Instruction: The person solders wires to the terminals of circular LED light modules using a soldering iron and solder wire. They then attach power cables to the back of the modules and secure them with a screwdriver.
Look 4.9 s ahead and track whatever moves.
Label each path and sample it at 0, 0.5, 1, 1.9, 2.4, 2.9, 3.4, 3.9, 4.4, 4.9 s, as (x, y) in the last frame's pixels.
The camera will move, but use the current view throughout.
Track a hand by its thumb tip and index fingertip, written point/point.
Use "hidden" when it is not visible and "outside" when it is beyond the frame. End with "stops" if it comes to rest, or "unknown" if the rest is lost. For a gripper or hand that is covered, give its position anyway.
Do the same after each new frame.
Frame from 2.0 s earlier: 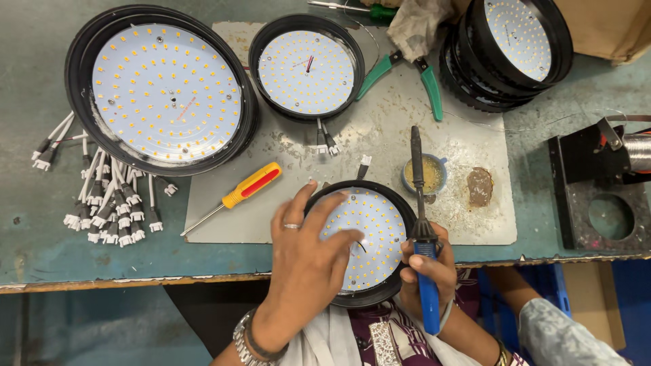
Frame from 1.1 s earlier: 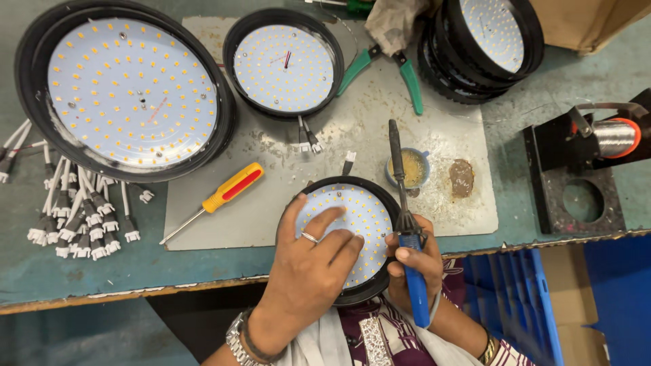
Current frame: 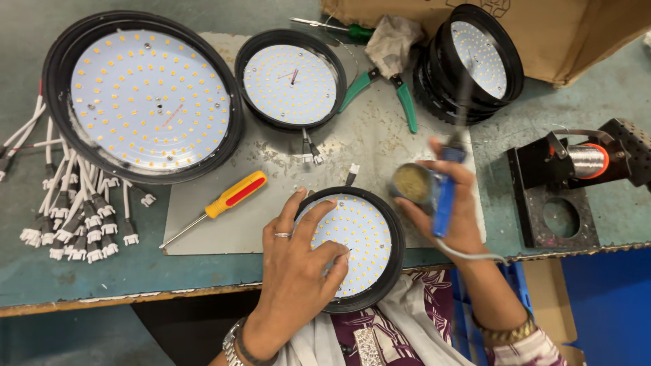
blue-handled soldering iron: (455, 153) (398, 210) (374, 214) (384, 216) (377, 234) (492, 208) (507, 190) (493, 275) (447, 275) (458, 273)
small blue cup of flux: (413, 184) (372, 253) (355, 257) (364, 257) (364, 265) (429, 230) (435, 201) (449, 213) stops
round LED module in black housing: (346, 247) (331, 247) (321, 247) (327, 244) (331, 247) (333, 247) (341, 244) (336, 240) stops
left hand: (343, 259)/(340, 256) (328, 261)/(326, 255) (323, 259)/(318, 253) (326, 251)/(320, 249) (329, 256)/(323, 254) (326, 256)/(321, 257) (330, 253)/(323, 253) (324, 248)/(318, 247) (318, 249)/(313, 249) (319, 249)/(313, 250)
right hand: (398, 201)/(440, 162) (372, 278)/(386, 237) (354, 282)/(360, 239) (362, 281)/(371, 244) (367, 289)/(362, 264) (409, 256)/(480, 225) (431, 224)/(481, 205) (510, 286)/(502, 273) (442, 272)/(446, 258) (457, 272)/(463, 264)

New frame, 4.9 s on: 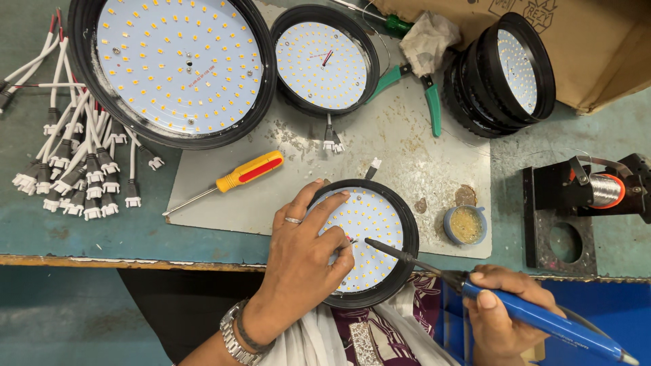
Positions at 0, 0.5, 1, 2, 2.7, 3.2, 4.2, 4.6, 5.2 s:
blue-handled soldering iron: (483, 290) (473, 289) (480, 294) (477, 290) (498, 295) (590, 312) (457, 260) (440, 244) (438, 244)
round LED module in black housing: (359, 240) (360, 239) (359, 240) (361, 241) (359, 241) (364, 231) (421, 146) stops
round LED module in black housing: hidden hidden hidden hidden hidden (374, 287) (372, 249) (373, 247) (371, 243)
left hand: (344, 246)/(337, 246) (347, 245)/(339, 245) (345, 248)/(339, 246) (347, 248)/(340, 246) (348, 252)/(341, 249) (341, 193)/(343, 179) (367, 255)/(367, 250) (357, 238)/(352, 235) (365, 256)/(362, 253)
right hand: (483, 289)/(488, 281) (465, 285)/(469, 270) (478, 290)/(489, 279) (470, 286)/(471, 274) (503, 295)/(508, 288) (609, 337)/(611, 325) (473, 296)/(472, 268) (443, 277)/(446, 243) (443, 274)/(448, 243)

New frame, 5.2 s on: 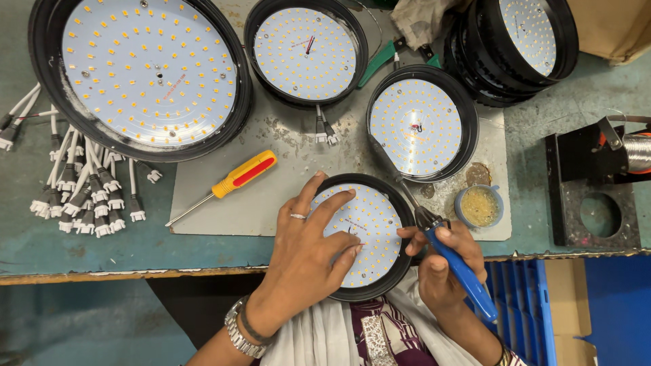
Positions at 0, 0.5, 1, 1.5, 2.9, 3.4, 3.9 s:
blue-handled soldering iron: (433, 232) (435, 226) (484, 240) (476, 236) (472, 269) (486, 252) (495, 238)
left hand: (356, 250)/(353, 246) (351, 239)/(341, 237) (345, 240)/(335, 220) (346, 241)/(339, 241) (343, 238)/(335, 241) (346, 237)/(338, 241) (333, 248)/(335, 232)
right hand: (440, 264)/(444, 230) (443, 265)/(446, 227) (498, 280)/(502, 247) (489, 276)/(492, 240) (450, 264)/(454, 248) (482, 244)/(478, 240) (514, 239)/(502, 230)

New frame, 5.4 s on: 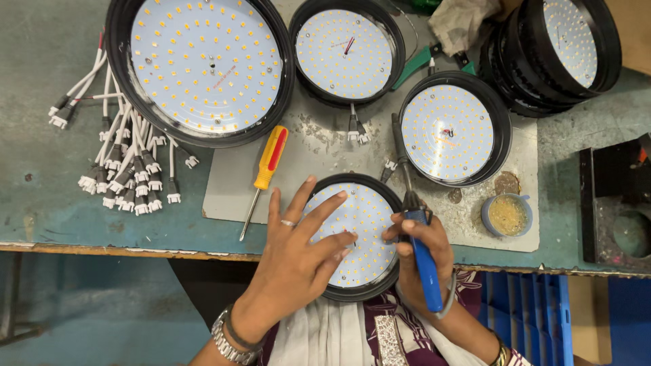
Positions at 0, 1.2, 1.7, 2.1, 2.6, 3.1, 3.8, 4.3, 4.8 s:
blue-handled soldering iron: (416, 217) (429, 229) (458, 232) (486, 262) (476, 261) (487, 261) stops
round LED module in black housing: (352, 236) (361, 231) (359, 226) (357, 225) (354, 224) stops
left hand: (341, 254)/(348, 244) (353, 236)/(350, 235) (348, 230)/(346, 227) (346, 228)/(341, 228) (341, 228)/(338, 227) (340, 229)/(336, 229) (344, 231)/(336, 227) (341, 235)/(337, 225) (340, 226)/(336, 222)
right hand: (399, 249)/(407, 223) (415, 263)/(423, 238) (465, 267)/(471, 222) (485, 259)/(481, 245) (462, 250)/(462, 240) (484, 251)/(480, 243) (480, 250)/(476, 240) stops

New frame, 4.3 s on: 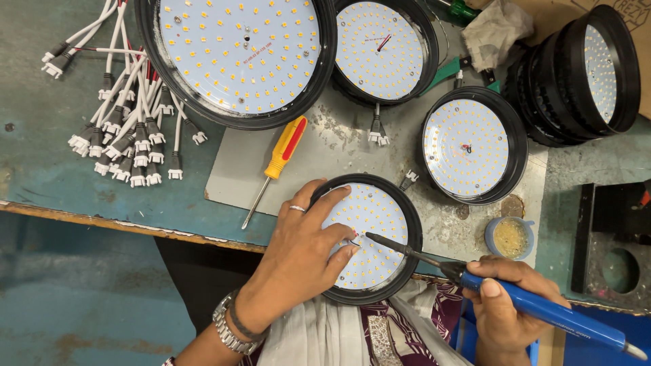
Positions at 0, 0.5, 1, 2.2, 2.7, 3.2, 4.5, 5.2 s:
blue-handled soldering iron: (490, 288) (489, 287) (482, 284) (498, 291) (486, 291) (501, 297) outside outside
round LED module in black housing: (362, 239) (361, 236) (361, 236) (361, 238) (362, 237) (361, 237) (452, 168) (468, 156)
round LED module in black housing: (381, 49) (381, 49) (381, 49) (381, 49) (381, 49) (381, 49) (381, 49) (386, 70)
left hand: (351, 249)/(348, 238) (351, 239)/(347, 234) (353, 239)/(346, 237) (355, 245)/(348, 243) (353, 244)/(347, 243) (355, 249)/(348, 244) (441, 158)/(447, 138) (447, 43)/(417, 27)
right hand: (488, 280)/(481, 268) (486, 280)/(479, 268) (476, 273)/(473, 260) (494, 284)/(489, 273) (472, 279)/(471, 266) (493, 285)/(493, 275) outside outside

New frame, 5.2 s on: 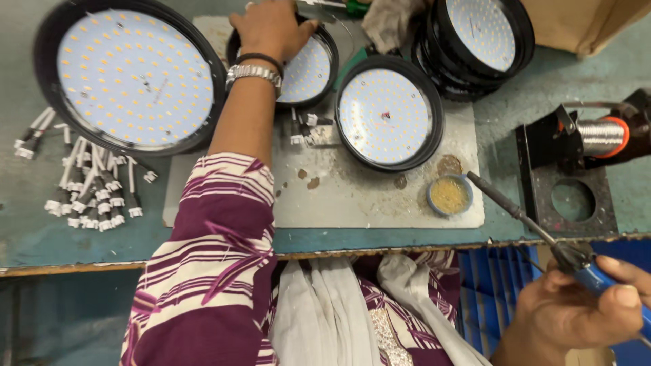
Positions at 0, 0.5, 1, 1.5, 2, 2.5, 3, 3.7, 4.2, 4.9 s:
blue-handled soldering iron: (582, 266) (581, 296) (573, 280) (381, 228) (397, 217) (385, 205) (374, 214) (373, 214) (373, 214) (371, 228)
round LED module in black housing: (286, 61) (284, 87) (282, 130) (322, 232) (321, 223) (317, 201) (313, 210) (313, 211) (313, 212) (324, 211)
right hand: (631, 293)/(596, 271) (626, 321)/(600, 298) (620, 315)/(589, 282) (354, 255)/(370, 247) (350, 246)/(375, 239) (337, 232)/(356, 223) (332, 235)/(352, 230) (334, 234)/(352, 230) (335, 235)/(353, 230) (337, 269)/(355, 252)

